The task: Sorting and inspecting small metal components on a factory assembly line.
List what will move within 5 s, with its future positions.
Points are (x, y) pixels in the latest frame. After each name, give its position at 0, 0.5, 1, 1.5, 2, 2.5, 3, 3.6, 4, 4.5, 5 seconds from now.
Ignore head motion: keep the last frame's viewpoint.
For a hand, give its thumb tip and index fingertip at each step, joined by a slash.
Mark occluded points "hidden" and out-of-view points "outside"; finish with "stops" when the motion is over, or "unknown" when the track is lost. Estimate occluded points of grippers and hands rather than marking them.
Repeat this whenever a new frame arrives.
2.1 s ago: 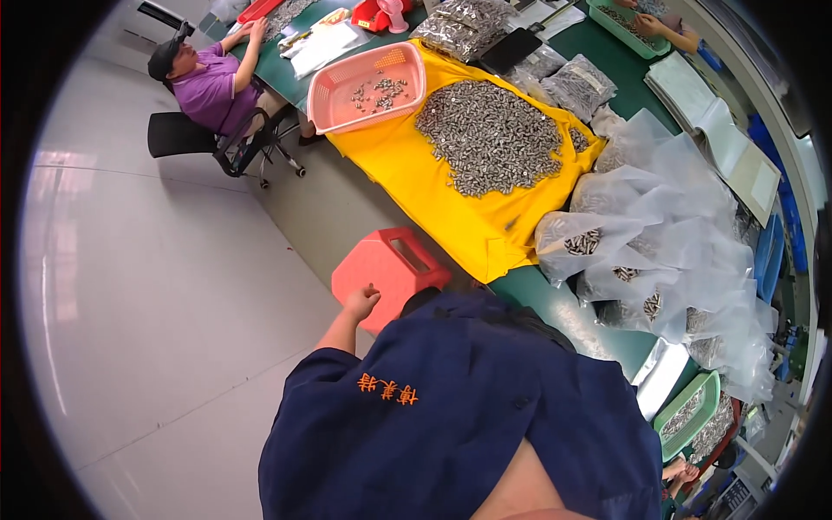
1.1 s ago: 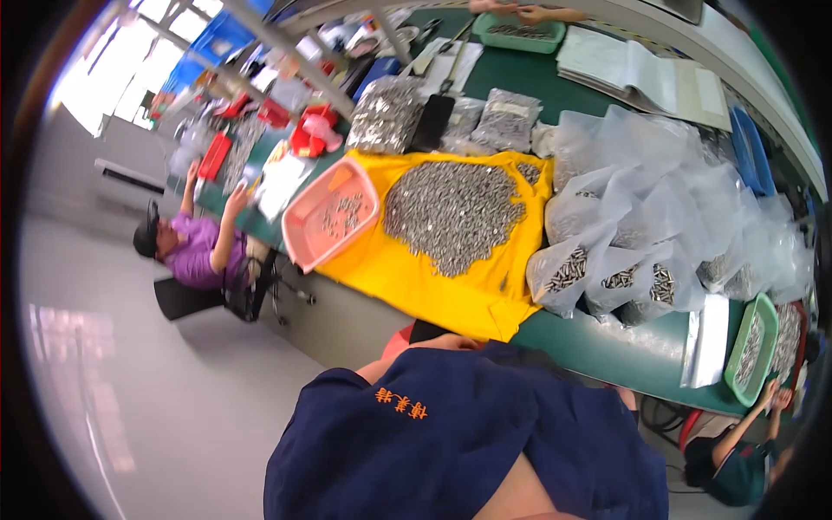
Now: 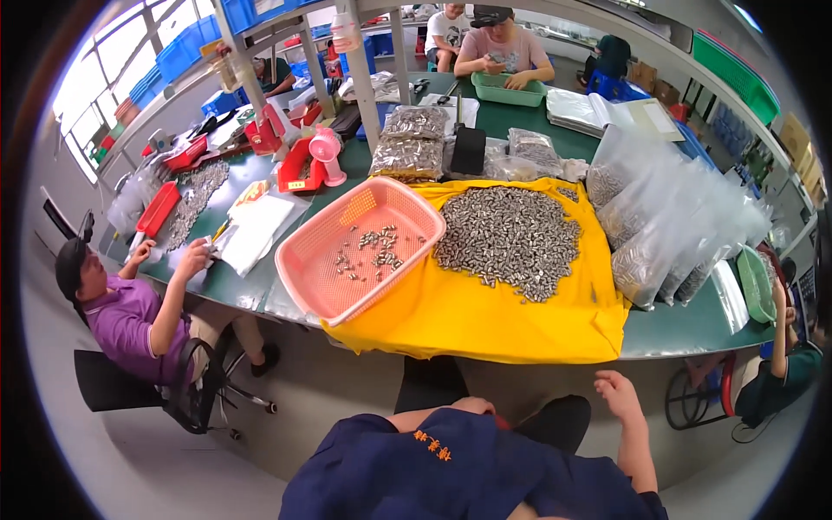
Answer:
red plastic stool: (499, 421) (496, 422) (492, 423) (495, 425) (498, 425) (492, 424) (478, 411) stops
left hand: (491, 421)/(492, 414) (493, 442)/(494, 439) (484, 420)/(486, 412) (486, 431)/(489, 425) (487, 428)/(491, 422) (476, 428)/(480, 422) (447, 416)/(452, 407) (369, 343)/(373, 333) (366, 323)/(372, 313) (356, 315)/(361, 304) (371, 313)/(377, 304)
right hand: (598, 382)/(596, 375) (619, 320)/(617, 313) (617, 311)/(613, 302) (607, 307)/(605, 297) (609, 307)/(606, 298) (612, 308)/(610, 299) (619, 305)/(619, 297) unknown

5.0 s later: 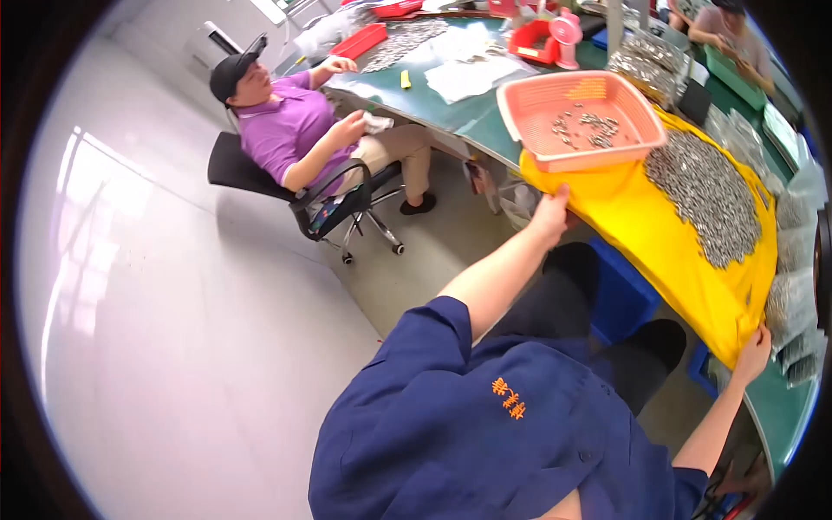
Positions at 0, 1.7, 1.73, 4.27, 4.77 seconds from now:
left hand: (567, 183)/(573, 182) (748, 124)/(729, 127) (755, 133)/(734, 125) unknown
right hand: (759, 331)/(762, 327) (755, 297)/(757, 290) (757, 297)/(759, 291) unknown

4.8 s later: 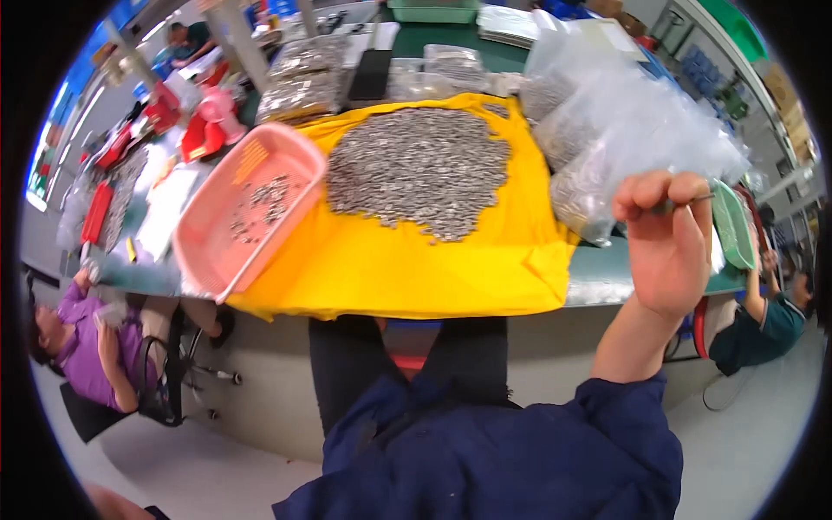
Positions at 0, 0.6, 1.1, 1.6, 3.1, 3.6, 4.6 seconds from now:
thin metal pin gauge: (703, 196) hidden hidden (423, 192) (420, 188) (418, 192) (442, 170)
right hand: (690, 226)/(675, 205) (497, 250)/(482, 235) (424, 169)/(415, 163) (432, 194)/(428, 191) (435, 192)/(438, 187) (427, 194)/(428, 190) (444, 175)/(443, 174)

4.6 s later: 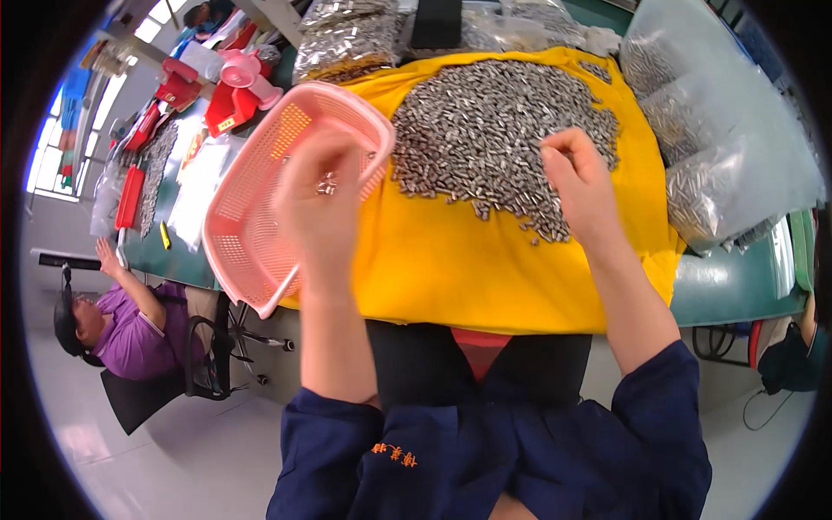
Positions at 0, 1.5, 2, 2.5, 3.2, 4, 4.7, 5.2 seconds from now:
thin metal pin gauge: (542, 144) (525, 155) (524, 153) (524, 150) (523, 156) (527, 147) (515, 173) (515, 182)
left hand: (356, 154)/(350, 139) (421, 255)/(419, 249) (413, 254)/(413, 249) (401, 249)/(402, 244) (402, 249)/(401, 244) (397, 234)/(397, 229) (489, 169)/(498, 157) (503, 184)/(508, 173)
right hand: (546, 151)/(544, 149) (533, 159)/(533, 154) (532, 158)/(530, 155) (531, 157)/(530, 151) (530, 161)/(530, 158) (534, 154)/(534, 149) (528, 176)/(526, 171) (526, 186)/(529, 183)

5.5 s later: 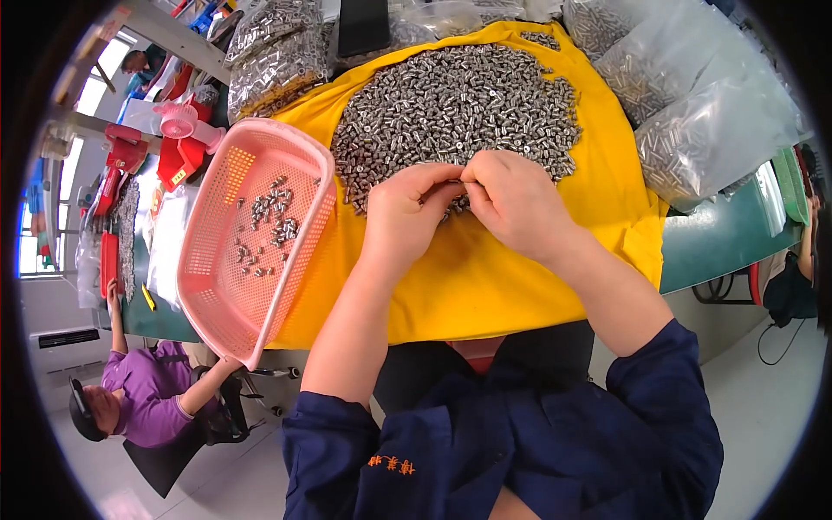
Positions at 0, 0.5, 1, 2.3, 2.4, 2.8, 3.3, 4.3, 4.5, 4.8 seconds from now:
thin metal pin gauge: (464, 182) (462, 180) (461, 180) (509, 120) (501, 139) (500, 142) (517, 120) (464, 181) stops
left hand: (451, 187)/(455, 175) (443, 179)/(446, 167) (447, 181)/(448, 169) outside (433, 9)/(427, 3) (425, 15)/(422, 15) (450, 1)/outside (440, 191)/(445, 176) stops
right hand: (473, 184)/(478, 181) (476, 180)/(476, 173) (475, 184)/(477, 178) (521, 129)/(522, 125) (510, 148)/(512, 141) (513, 152)/(515, 146) (527, 126)/(528, 122) (481, 180)/(475, 176) stops

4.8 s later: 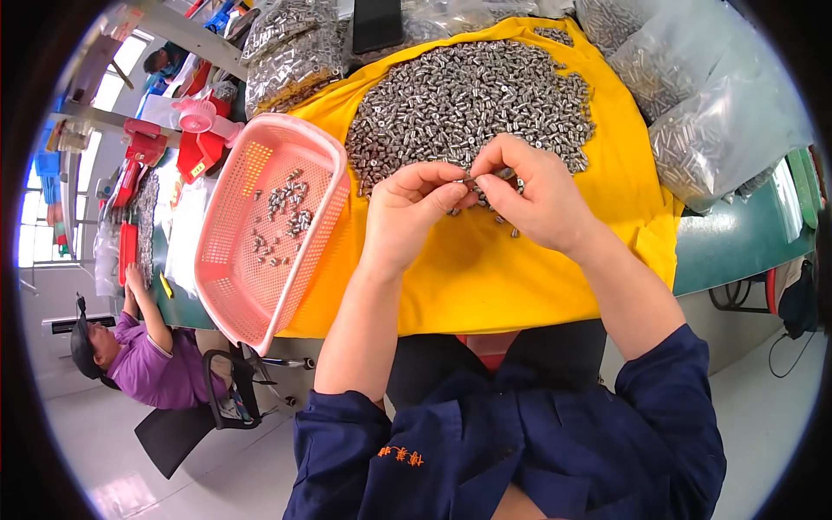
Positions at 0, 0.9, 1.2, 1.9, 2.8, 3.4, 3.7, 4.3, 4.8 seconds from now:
thin metal pin gauge: (473, 179) (479, 172) (469, 170) (472, 176) (492, 145) (468, 184) (468, 186) (474, 168) (468, 180)
left hand: (455, 187)/(459, 172) (456, 179)/(457, 167) (439, 171)/(446, 159) (460, 181)/(463, 171) (413, 212)/(410, 200) (457, 191)/(459, 173) (457, 194)/(459, 176) (447, 181)/(454, 167) (439, 182)/(448, 168)
right hand: (490, 177)/(484, 175) (495, 172)/(495, 167) (485, 170)/(481, 163) (485, 183)/(487, 176) (495, 150)/(493, 150) (485, 182)/(479, 181) (484, 188)/(482, 185) (491, 173)/(492, 166) (484, 179)/(482, 174)

